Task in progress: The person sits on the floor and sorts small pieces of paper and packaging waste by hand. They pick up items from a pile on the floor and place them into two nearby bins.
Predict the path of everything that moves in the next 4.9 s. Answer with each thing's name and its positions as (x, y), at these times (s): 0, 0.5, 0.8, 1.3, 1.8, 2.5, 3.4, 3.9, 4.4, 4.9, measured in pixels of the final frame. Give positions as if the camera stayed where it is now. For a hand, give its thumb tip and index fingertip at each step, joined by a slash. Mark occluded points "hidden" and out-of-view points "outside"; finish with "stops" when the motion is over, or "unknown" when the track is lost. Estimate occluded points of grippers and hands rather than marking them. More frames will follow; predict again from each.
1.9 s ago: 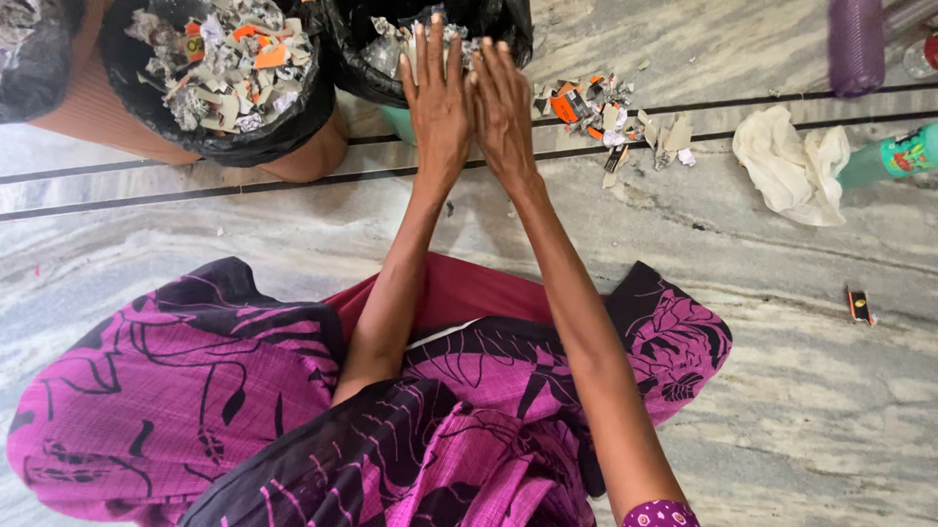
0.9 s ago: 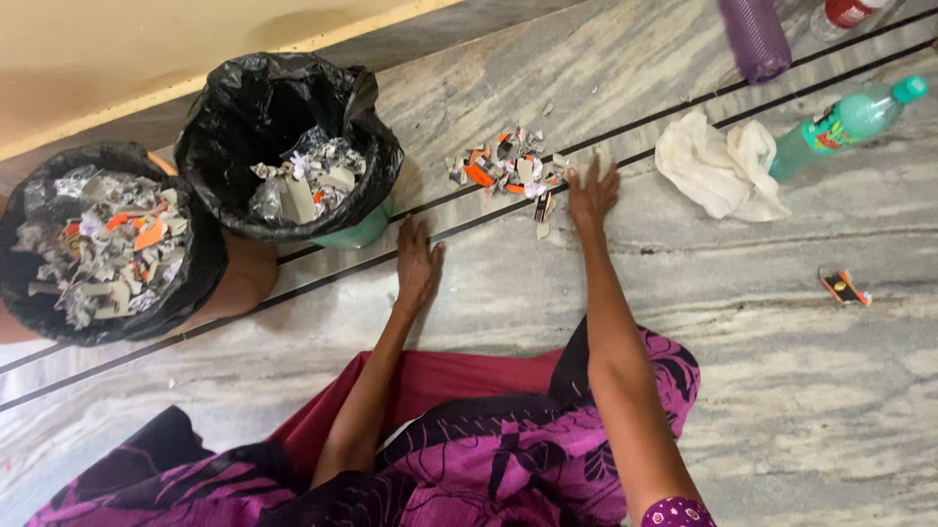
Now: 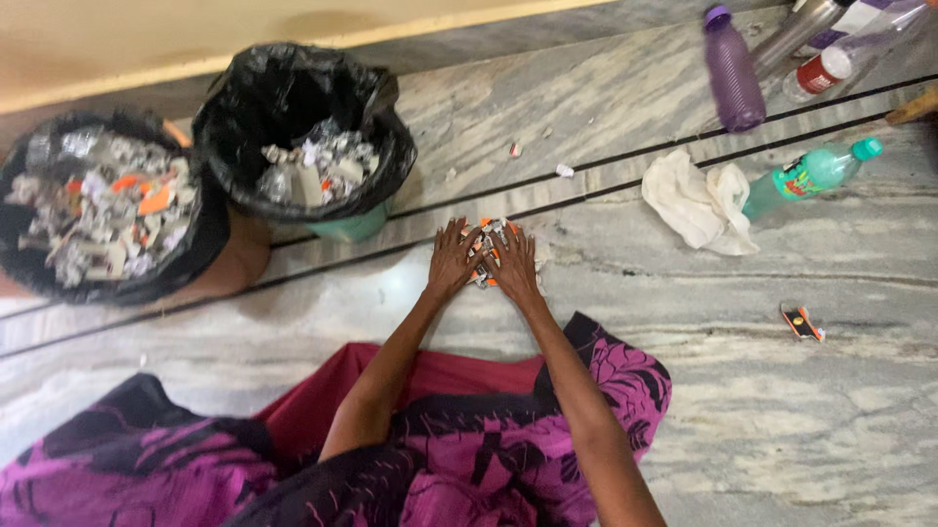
pile of paper and packaging scraps: (488, 249) (447, 290) (459, 293) (439, 313) stops
orange and black packaging piece: (447, 244) (433, 283) (441, 281) (454, 284) (443, 285) (458, 288) (437, 271) (425, 270) hidden hidden
left hand: (485, 252)/(477, 228) (417, 243)/(419, 237) (446, 272)/(442, 259) (460, 266)/(461, 254) (442, 265)/(448, 244) (456, 276)/(456, 273) (434, 248)/(431, 248) (430, 260)/(432, 248) (439, 235)/(439, 233) (314, 181)/(302, 160)
right hand: (485, 256)/(493, 232) (501, 263)/(501, 255) (457, 293)/(456, 277) (468, 281)/(468, 269) (463, 295)/(461, 283) (461, 293)/(458, 274) (471, 285)/(473, 282) (484, 276)/(489, 263) (472, 254)/(468, 239) (415, 205)/(408, 182)

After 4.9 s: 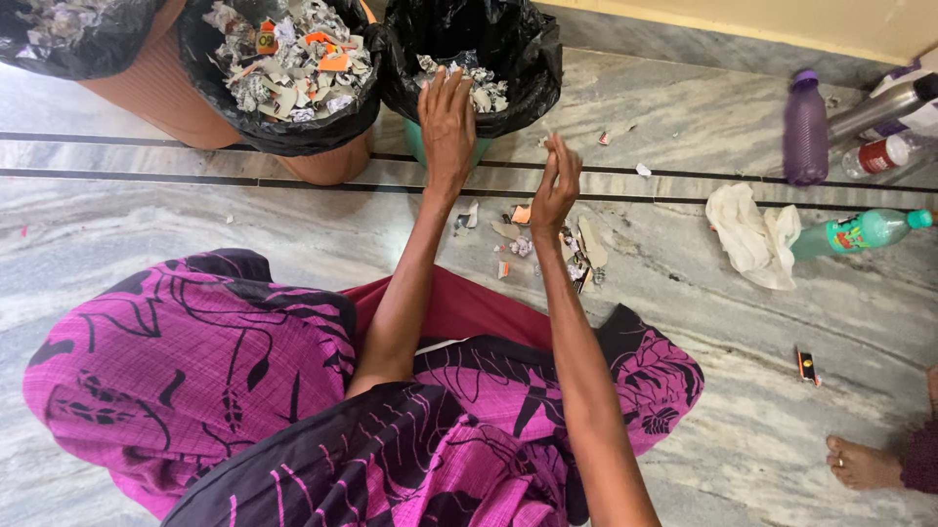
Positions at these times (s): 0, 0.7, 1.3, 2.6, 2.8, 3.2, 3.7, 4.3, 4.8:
left hand: (470, 99)/(470, 75) (487, 102)/(497, 88) (468, 217)/(468, 198) (531, 126)/(536, 106) (481, 92)/(481, 76) (473, 100)/(475, 88) (516, 191)/(510, 190) (471, 216)/(475, 215) (505, 211)/(507, 204)
right hand: (554, 152)/(557, 129) (540, 194)/(543, 174) (522, 242)/(518, 228) (557, 183)/(562, 175) (533, 118)/(538, 106) (497, 124)/(505, 98) (531, 242)/(532, 230) (514, 251)/(512, 237) (534, 218)/(534, 209)

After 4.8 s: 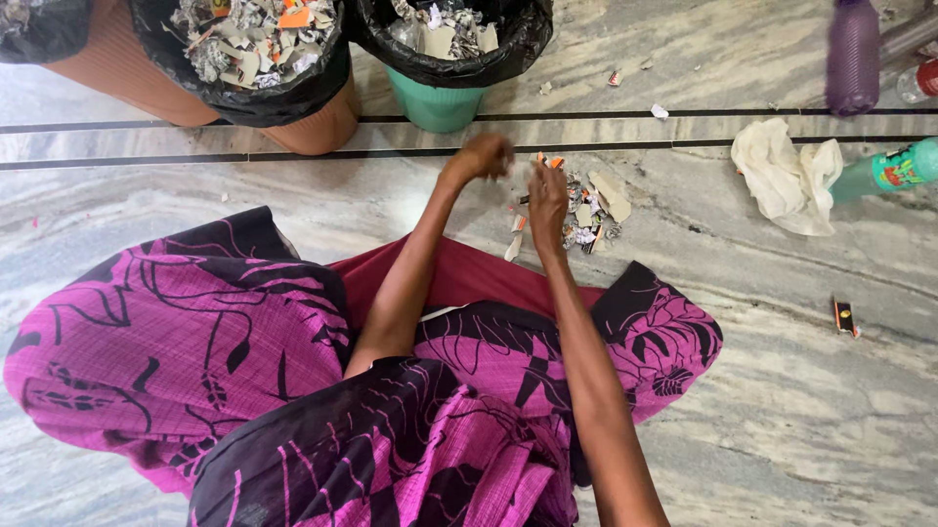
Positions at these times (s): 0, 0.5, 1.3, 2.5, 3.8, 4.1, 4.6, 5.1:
pile of paper and packaging scraps: (582, 205) (582, 205) (582, 205) (582, 205) (582, 205) (575, 199) (569, 188) (569, 188)
long beige cardboard scrap: (610, 195) (610, 195) (610, 195) (610, 195) (610, 195) (599, 183) (608, 169) (608, 169)
left hand: (505, 172)/(507, 165) (452, 47)/(453, 23) (534, 124)/(542, 118) (529, 182)/(525, 185) (450, 42)/(443, 16) (519, 77)/(528, 45) (532, 258)/(525, 258) (541, 205)/(544, 199)
right hand: (534, 177)/(534, 168) (485, 47)/(494, 23) (523, 224)/(521, 217) (556, 215)/(562, 197) (634, 201)/(660, 191) (595, 208)/(599, 203) (566, 243)/(562, 251) (569, 229)/(576, 218)

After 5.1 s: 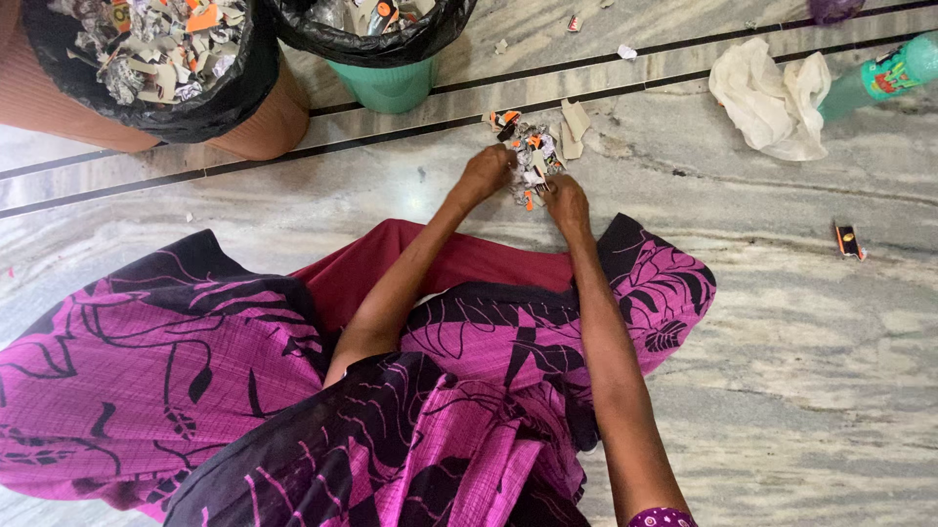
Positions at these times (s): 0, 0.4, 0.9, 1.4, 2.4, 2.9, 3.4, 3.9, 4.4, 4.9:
black striped matchbox piece: (544, 184) (555, 166) (549, 158) (544, 166) (533, 161) (559, 153) (508, 52) (398, 12) (385, 4) (385, 4)
left hand: (509, 171)/(511, 165) (501, 174)/(506, 172) (508, 163)/(524, 138) (519, 151)/(524, 141) (530, 173)/(525, 160) (527, 167)/(524, 159) (370, 8)/outside (350, 18)/(325, 1) outside (491, 161)/(492, 138)
right hand: (543, 191)/(548, 178) (557, 176)/(560, 167) (557, 169)/(555, 159) (550, 174)/(549, 169) (528, 182)/(531, 174) (561, 165)/(558, 164) (509, 76)/(508, 72) (408, 34)/(410, 1) (558, 149)/(559, 138) (513, 188)/(511, 165)

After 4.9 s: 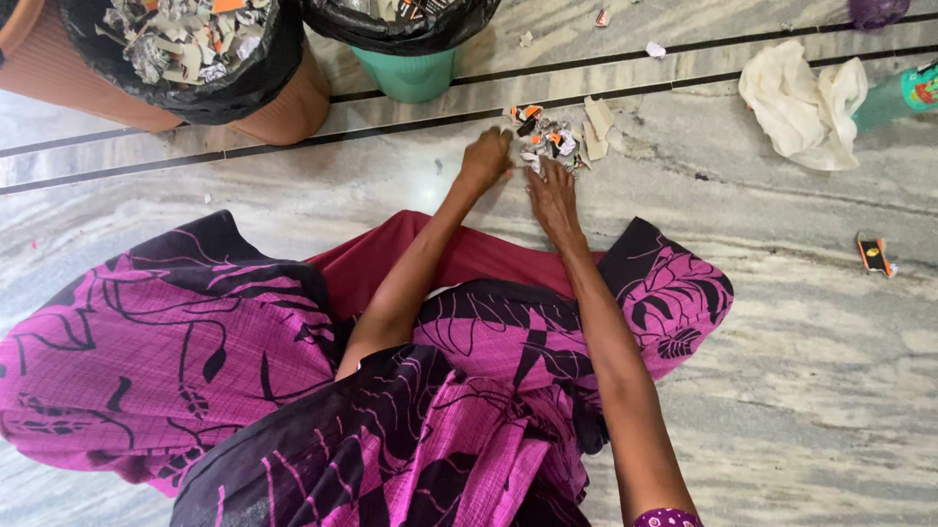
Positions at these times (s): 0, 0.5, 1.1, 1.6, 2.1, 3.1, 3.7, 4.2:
crumpled white paper scrap: (532, 161) (539, 162) (552, 164) (485, 12) (421, 4) stops
left hand: (507, 163)/(509, 141) (495, 167)/(491, 161) (505, 153)/(497, 156) (438, 23)/(434, 4) (410, 10)/outside (514, 135)/(513, 136) (517, 50)/(521, 35) (394, 5)/outside
right hand: (528, 191)/(527, 169) (542, 182)/(538, 170) (551, 169)/(552, 156) (487, 42)/(487, 19) (477, 57)/(474, 20) (575, 165)/(575, 159) (571, 166)/(572, 157) (557, 166)/(555, 157)

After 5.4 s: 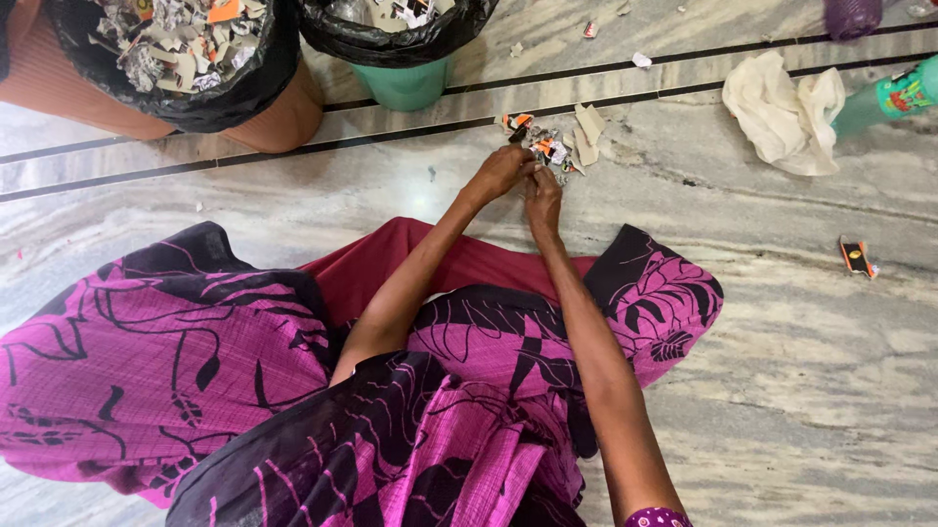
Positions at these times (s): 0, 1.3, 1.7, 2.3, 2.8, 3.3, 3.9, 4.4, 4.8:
left hand: (533, 164)/(529, 160) (394, 13)/outside (447, 27)/(446, 5) (528, 164)/(526, 158) (511, 125)/(516, 124) (427, 28)/outside (544, 149)/(552, 128) (542, 160)/(548, 156) (432, 34)/(434, 4)
right hand: (528, 176)/(525, 169) (522, 190)/(518, 185) (533, 184)/(533, 169) (538, 172)/(541, 153) (543, 167)/(546, 151) (534, 178)/(532, 164) (540, 179)/(551, 148) (550, 169)/(565, 143) (539, 173)/(546, 156)

